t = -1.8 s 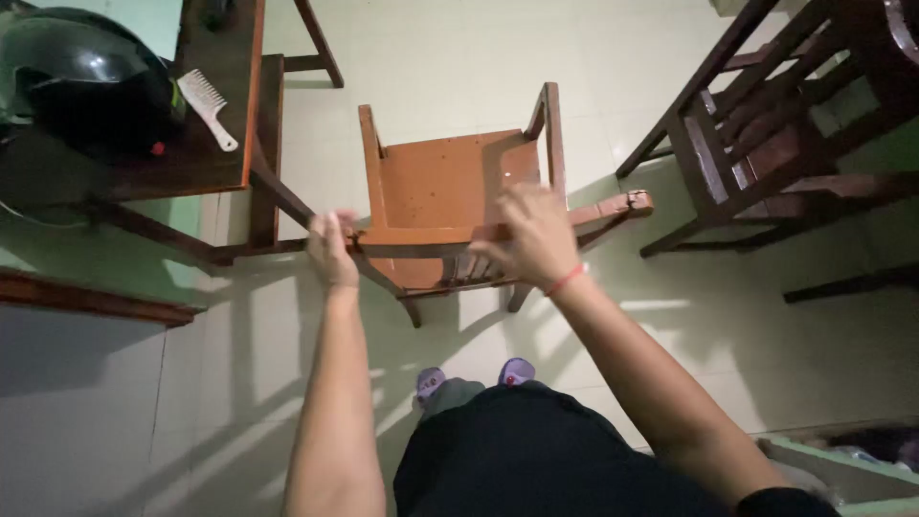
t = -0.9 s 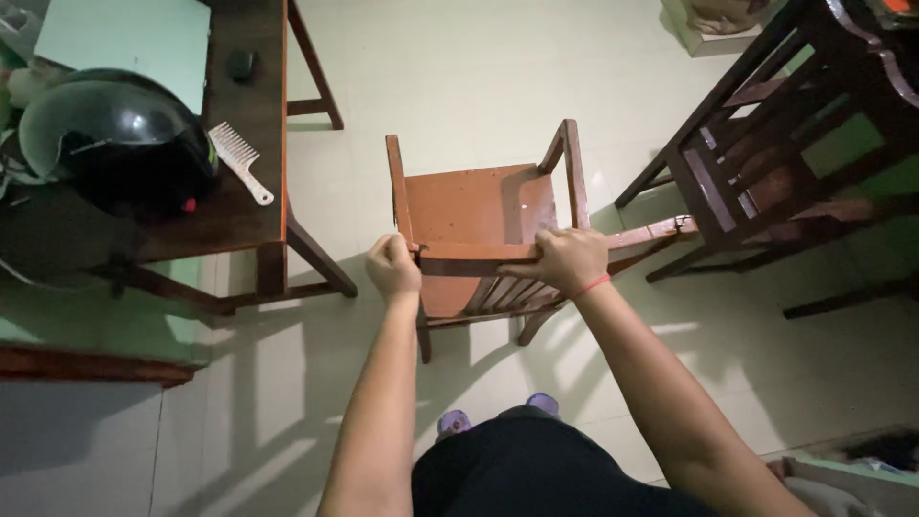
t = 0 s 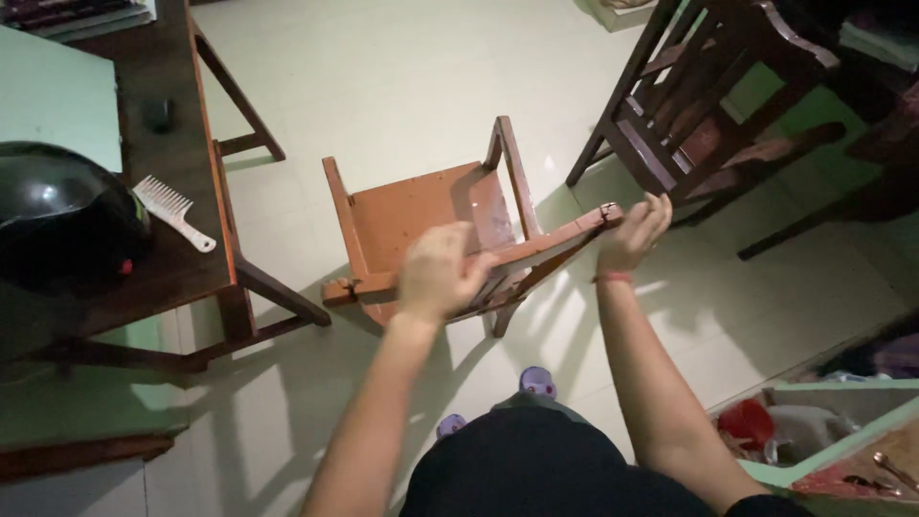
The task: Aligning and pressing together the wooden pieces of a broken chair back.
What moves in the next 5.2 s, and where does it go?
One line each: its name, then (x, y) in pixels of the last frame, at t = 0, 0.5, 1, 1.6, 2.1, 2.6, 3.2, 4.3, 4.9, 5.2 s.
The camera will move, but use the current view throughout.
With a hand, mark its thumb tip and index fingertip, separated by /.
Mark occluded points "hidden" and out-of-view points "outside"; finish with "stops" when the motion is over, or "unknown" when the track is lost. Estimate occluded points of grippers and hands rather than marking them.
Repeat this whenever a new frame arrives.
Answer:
orange-brown wooden armchair: (428, 230) (453, 223) (456, 211) (458, 193) (450, 203) (402, 208) (381, 201) (413, 222) (424, 205) (416, 205)
left hand: (494, 256)/(468, 229) (505, 279)/(486, 263) (518, 250)/(494, 235) (521, 224)/(495, 214) (377, 353)/(372, 360) (293, 296)/(315, 274) (264, 279)/(289, 259) (502, 262)/(473, 235) (485, 241)/(463, 227) (490, 231)/(466, 222)
right hand: (627, 204)/(633, 190) (607, 216)/(591, 216) (601, 184)/(584, 182) (594, 164)/(575, 163) (478, 236)/(481, 194) (428, 254)/(463, 230) (393, 249)/(436, 227) (589, 195)/(572, 187) (578, 181)/(564, 173) (561, 169)/(551, 171)

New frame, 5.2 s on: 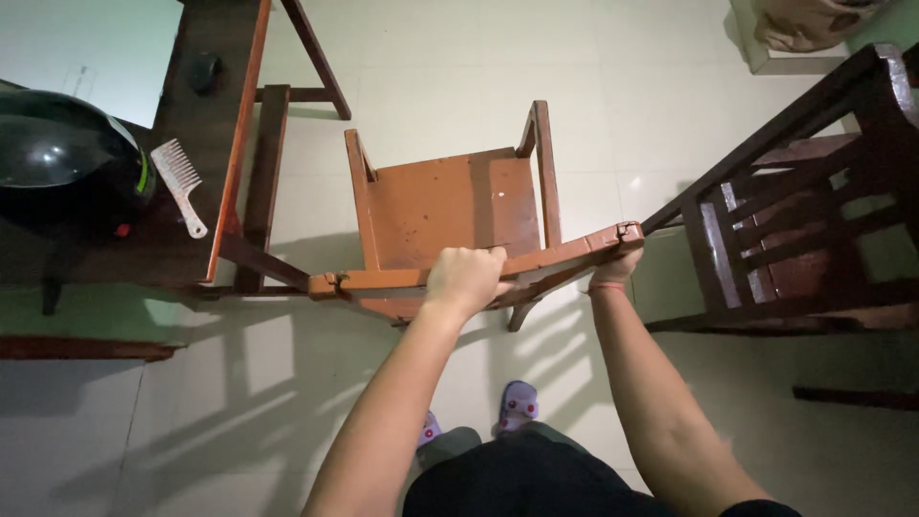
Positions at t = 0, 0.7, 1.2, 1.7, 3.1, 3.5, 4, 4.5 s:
orange-brown wooden armchair: (452, 225) (459, 221) (414, 232) (388, 228) (390, 210) (436, 207) (456, 192) (463, 190)
left hand: (512, 288)/(491, 269) (484, 334)/(500, 302) (305, 281)/(332, 270) (296, 267)/(328, 260) (459, 262)/(458, 279) (485, 281)/(444, 258) (510, 254)/(466, 238) (512, 242)/(470, 227)
right hand: (634, 232)/(621, 228) (660, 220)/(626, 213) (428, 295)/(451, 243) (409, 280)/(446, 267) (619, 251)/(619, 237) (588, 243)/(574, 235) (596, 213)/(579, 218) (592, 202)/(578, 207)

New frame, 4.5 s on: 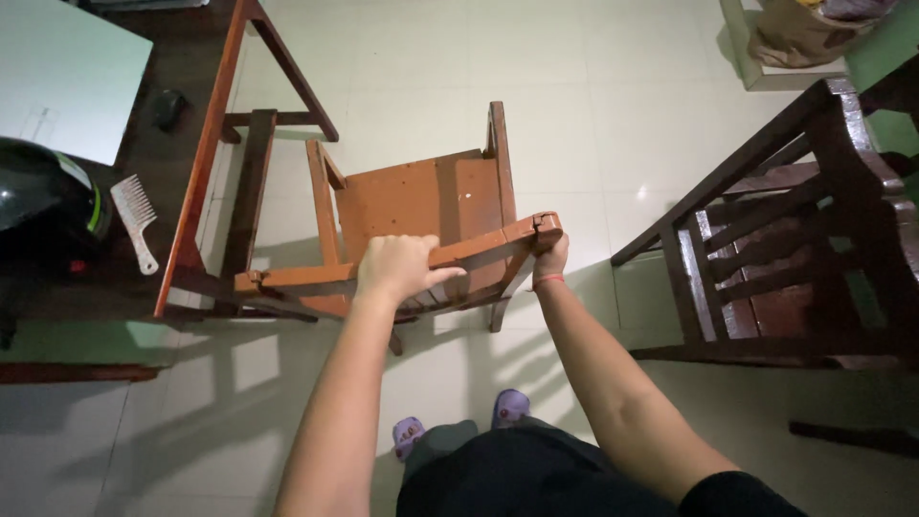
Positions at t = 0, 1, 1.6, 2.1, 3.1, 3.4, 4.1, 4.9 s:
orange-brown wooden armchair: (419, 223) (377, 220) (369, 217) (377, 216) (327, 221) (375, 228) (411, 227) (417, 210)
left hand: (462, 277)/(423, 262) (270, 274)/(300, 278) (245, 268)/(283, 249) (234, 254)/(274, 231) (419, 256)/(420, 235) (413, 298)/(381, 273) (419, 295)/(383, 273) (442, 260)/(400, 242)
right hand: (560, 228)/(547, 233) (386, 260)/(413, 237) (366, 267)/(413, 249) (351, 261)/(394, 249) (562, 251)/(578, 232) (562, 246)/(533, 234) (543, 243)/(521, 240) (547, 206)/(532, 214)

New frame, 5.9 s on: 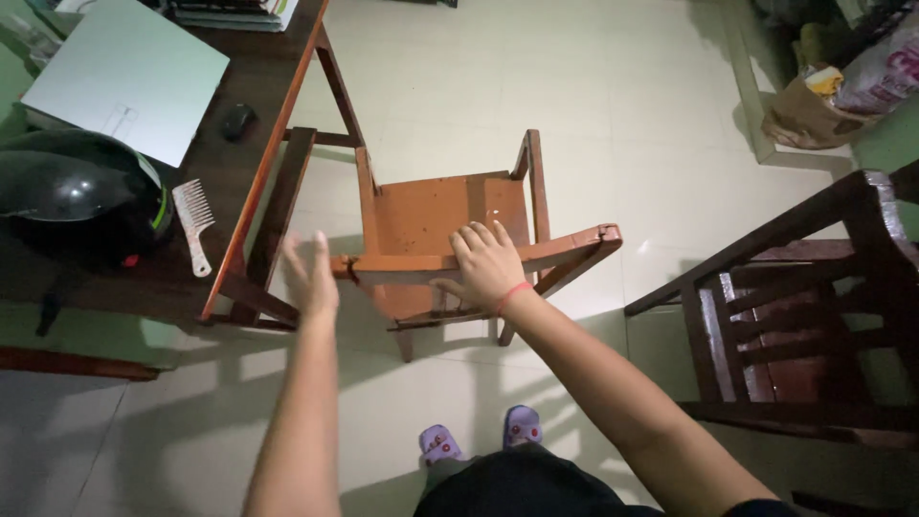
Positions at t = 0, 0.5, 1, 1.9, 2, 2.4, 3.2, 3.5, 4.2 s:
orange-brown wooden armchair: (445, 234) (419, 233) (424, 232) (441, 261) (442, 268) (437, 282) (443, 262) (452, 249) (457, 230)
left hand: (320, 236)/(291, 231) (336, 244)/(324, 234) (322, 236)/(312, 224) (344, 277)/(340, 287) (342, 287)/(340, 294) (324, 324)/(327, 327) (452, 307)/(420, 281) (457, 305)/(419, 291) (471, 269)/(429, 264)
right hand: (435, 279)/(457, 229) (407, 277)/(450, 262) (394, 275)/(435, 264) (426, 311)/(464, 290) (428, 319)/(469, 298) (421, 343)/(455, 322) (554, 246)/(561, 237) (574, 215)/(557, 235) (571, 187)/(564, 206)

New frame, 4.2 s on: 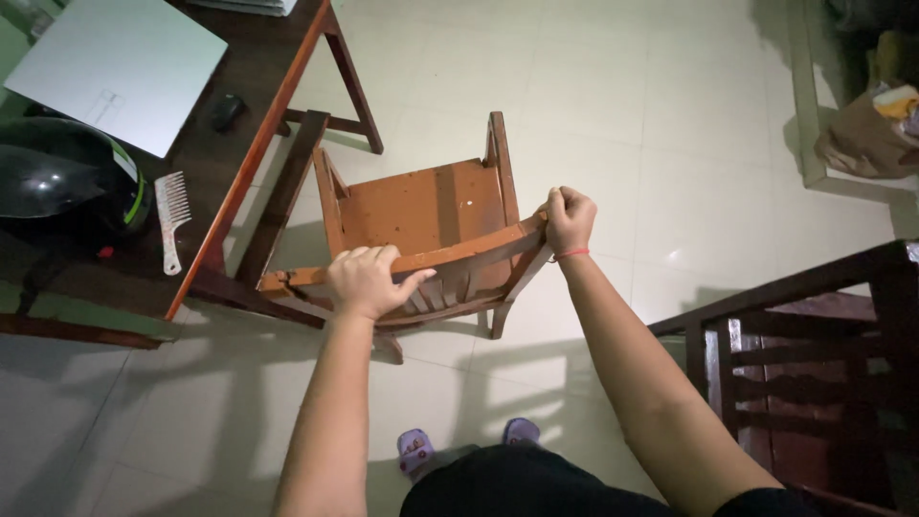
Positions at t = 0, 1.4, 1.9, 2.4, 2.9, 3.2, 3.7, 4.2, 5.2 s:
orange-brown wooden armchair: (425, 228) (397, 255) (383, 276) (410, 297) (415, 308) (421, 304) (425, 292) (417, 286) (414, 281)
left hand: (432, 272)/(391, 263) (375, 323)/(367, 282) (370, 326)/(345, 306) (385, 353)/(361, 335) (400, 376)/(371, 360) (411, 380)/(382, 367) (414, 375)/(387, 363) (416, 368)/(388, 362) (498, 343)/(473, 280)
right hand: (555, 188)/(547, 207) (431, 273)/(456, 252) (384, 318)/(427, 298) (401, 348)/(440, 323) (416, 366)/(453, 337) (427, 368)/(462, 337) (431, 365)/(461, 335) (431, 362)/(468, 328) (599, 208)/(604, 189)

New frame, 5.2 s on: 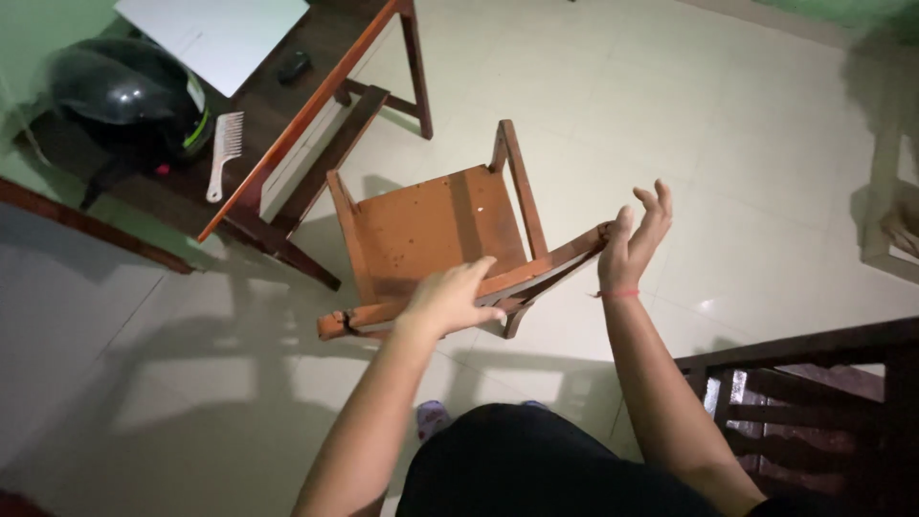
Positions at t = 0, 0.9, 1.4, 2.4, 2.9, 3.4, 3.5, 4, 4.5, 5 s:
orange-brown wooden armchair: (435, 241) (442, 213) (448, 214) (478, 230) (453, 250) (423, 276) (421, 277) (433, 261) (452, 240) (471, 201)
left hand: (501, 316)/(491, 253) (533, 248)/(517, 236) (542, 246)/(526, 234) (456, 287)/(423, 269) (466, 303)/(434, 291) (465, 331)/(432, 319) (464, 331)/(432, 320) (462, 323)/(444, 299) (540, 276)/(514, 246) (548, 227)/(526, 217)
right hand: (627, 207)/(637, 191) (627, 170)/(608, 179) (631, 164)/(612, 172) (484, 261)/(488, 226) (477, 295)/(496, 260) (474, 323)/(491, 279) (471, 325)/(490, 281) (476, 311)/(485, 277) (608, 156)/(620, 140) (612, 126)/(603, 148)

